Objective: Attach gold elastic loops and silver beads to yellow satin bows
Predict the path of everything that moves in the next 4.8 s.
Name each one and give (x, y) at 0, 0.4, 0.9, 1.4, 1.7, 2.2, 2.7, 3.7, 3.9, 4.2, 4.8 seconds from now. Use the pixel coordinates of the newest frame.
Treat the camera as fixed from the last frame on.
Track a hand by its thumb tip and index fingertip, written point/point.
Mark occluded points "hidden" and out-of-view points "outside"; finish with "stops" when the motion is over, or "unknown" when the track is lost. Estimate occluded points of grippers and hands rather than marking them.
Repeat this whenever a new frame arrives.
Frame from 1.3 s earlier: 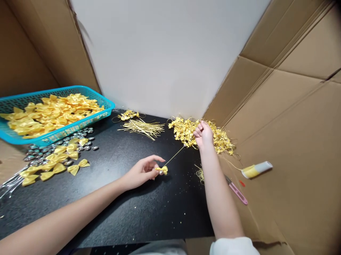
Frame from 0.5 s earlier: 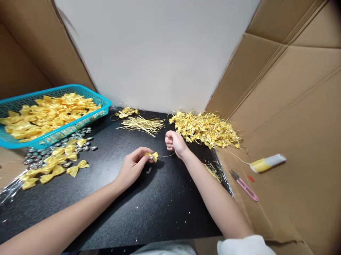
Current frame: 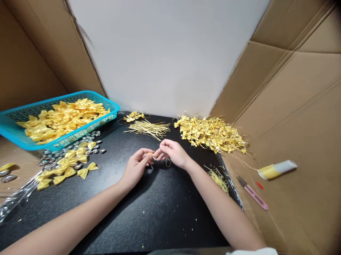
yellow satin bow with silver bead: (155, 156) (171, 176) (163, 172) (164, 178) (164, 182) (164, 188) stops
needle with yellow thread: (168, 162) (186, 157) (179, 153) (178, 156) (173, 156) (169, 160) (169, 150) stops
left hand: (155, 154)/(154, 154) (164, 177)/(168, 180) (159, 175)/(161, 181) (167, 191)/(166, 196) (171, 192)/(167, 196) (150, 144)/(150, 143) (142, 128)/(141, 132) (161, 165)/(157, 170) (158, 166)/(155, 171) (155, 160)/(154, 165) (164, 165)/(167, 165)
right hand: (156, 145)/(162, 150) (203, 114)/(207, 118) (192, 118)/(194, 122) (178, 127)/(181, 129) (172, 122)/(172, 124) (170, 136)/(170, 136) (168, 135)/(166, 133) (167, 165)/(171, 169) (168, 166)/(172, 171) (175, 163)/(176, 169) (167, 167)/(164, 163)

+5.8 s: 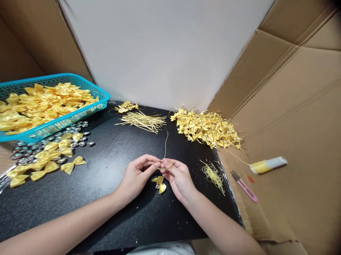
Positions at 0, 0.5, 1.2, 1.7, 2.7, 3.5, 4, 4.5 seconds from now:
gold elastic strand: (161, 169) (160, 170) (155, 175) (156, 174) (158, 173) (159, 175) (162, 167) (161, 167)
left hand: (162, 164)/(160, 164) (163, 165)/(163, 166) (161, 164)/(162, 164) (161, 165)/(162, 165) (159, 165)/(162, 167) (159, 167)/(161, 169) (162, 181)/(159, 178) (159, 173)/(156, 178)
right hand: (163, 161)/(163, 161) (161, 163)/(162, 162) (161, 167)/(161, 163) (163, 168)/(160, 169) (164, 165)/(160, 169) (164, 165)/(162, 171) (167, 163)/(164, 168) (166, 163)/(164, 167)

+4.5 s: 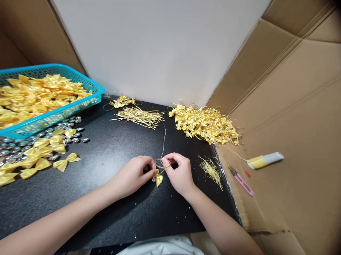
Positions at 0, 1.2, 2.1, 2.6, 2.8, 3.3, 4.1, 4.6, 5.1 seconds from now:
yellow satin bow with silver bead: (158, 178) (159, 159) (158, 160) (157, 158) (150, 152) (146, 146) (134, 150) (142, 207) (148, 156)
gold elastic strand: (159, 164) (161, 166) (157, 162) (156, 156) (146, 152) (140, 146) (120, 150) (129, 201) (136, 157)
needle with yellow thread: (164, 142) (164, 142) (164, 142) (162, 137) (156, 159) (166, 156) (152, 168) (165, 171) (171, 148)
left hand: (158, 170)/(154, 174) (162, 164)/(158, 163) (157, 163)/(154, 169) (156, 161)/(152, 166) (151, 152)/(145, 159) (149, 145)/(146, 149) (135, 149)/(132, 151) (139, 204)/(141, 199) (149, 155)/(146, 157)
right hand: (164, 159)/(162, 163) (162, 161)/(160, 165) (161, 162)/(159, 158) (161, 162)/(160, 166) (166, 166)/(166, 172) (192, 163)/(191, 169) (168, 160)/(171, 163) (172, 144)/(175, 147) (193, 135)/(195, 139)

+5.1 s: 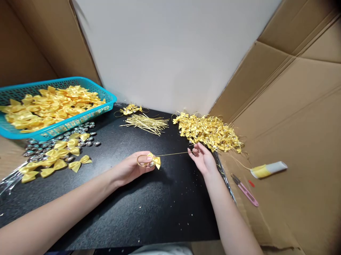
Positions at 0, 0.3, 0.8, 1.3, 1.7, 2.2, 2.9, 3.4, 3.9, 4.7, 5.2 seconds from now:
yellow satin bow with silver bead: (155, 160) (154, 157) (155, 154) (159, 159) (159, 161) (160, 165) stops
gold elastic strand: (143, 161) (145, 157) (146, 155) (151, 163) (149, 165) (151, 166) (153, 163) stops
needle with yellow thread: (174, 154) (176, 153) (163, 170) (165, 165) (165, 166) (167, 166) (160, 153) (162, 160) (167, 168) stops
left hand: (155, 159)/(152, 161) (155, 157)/(149, 158) (154, 154)/(148, 158) (160, 160)/(156, 164) (160, 161)/(156, 165) (161, 165)/(153, 160) (160, 165)/(158, 164) stops
right hand: (195, 141)/(198, 145) (198, 141)/(201, 144) (173, 155)/(171, 161) (167, 166)/(165, 168) (169, 167)/(165, 169) (170, 167)/(167, 169) (168, 172)/(164, 173) (165, 169)/(160, 172) (172, 168)/(168, 171) stops

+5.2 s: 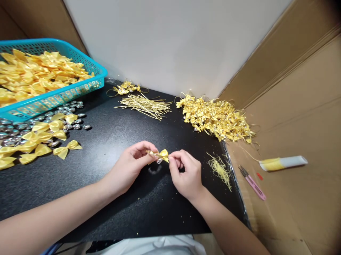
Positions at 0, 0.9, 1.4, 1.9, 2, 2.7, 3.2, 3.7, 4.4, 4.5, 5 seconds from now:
gold elastic strand: (151, 153) (153, 153) (150, 158) (148, 163) (147, 161) (144, 157) (144, 155) (149, 158) (147, 153) (148, 153) (152, 157)
left hand: (161, 157)/(156, 154) (163, 161)/(157, 160) (164, 161)/(163, 157) (165, 162)/(159, 170) (165, 161)/(156, 169) (164, 163)/(149, 164) (165, 159)/(151, 162) (162, 158)/(152, 156) (162, 158)/(152, 154) (163, 158)/(152, 154) (163, 158)/(148, 155)
right hand: (172, 158)/(169, 164) (167, 156)/(166, 160) (166, 156)/(165, 160) (166, 157)/(165, 162) (166, 157)/(166, 162) (170, 157)/(168, 164) (173, 159)/(167, 164) (173, 159)/(167, 165) (168, 158)/(165, 163) (167, 158)/(165, 163) (165, 156)/(165, 164)

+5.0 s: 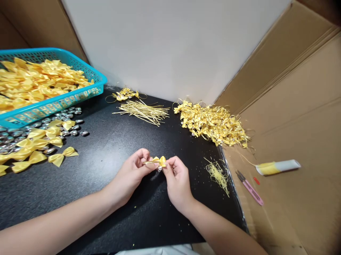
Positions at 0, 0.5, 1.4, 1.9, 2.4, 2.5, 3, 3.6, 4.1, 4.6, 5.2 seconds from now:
yellow satin bow with silver bead: (160, 162) (159, 160) (161, 159) (158, 160) (159, 160) (158, 160) (158, 156) (158, 157) (141, 164) (125, 169) (150, 141)
gold elastic strand: (150, 163) (149, 164) (156, 162) (153, 160) (154, 160) (153, 160) (146, 154) (145, 154) (127, 158) (115, 163) (142, 143)
needle with yellow thread: hidden hidden hidden hidden (165, 156) (165, 156) (184, 160) (172, 176) (167, 181) (156, 189) (173, 155)
left hand: (161, 164)/(146, 161) (160, 161)/(144, 160) (159, 160)/(145, 160) (159, 162)/(147, 158) (161, 162)/(149, 158) (160, 162)/(149, 157) (158, 156)/(145, 152) (159, 157)/(151, 150) (144, 166)/(146, 158) (134, 162)/(138, 163) (151, 142)/(146, 139)
right hand: (163, 162)/(163, 170) (168, 159)/(164, 163) (164, 162)/(162, 164) (163, 164)/(163, 167) (164, 162)/(164, 167) (164, 162)/(163, 166) (210, 163)/(207, 166) (195, 151)/(192, 155) (189, 158)/(189, 165) (190, 166)/(189, 175) (205, 149)/(203, 158)

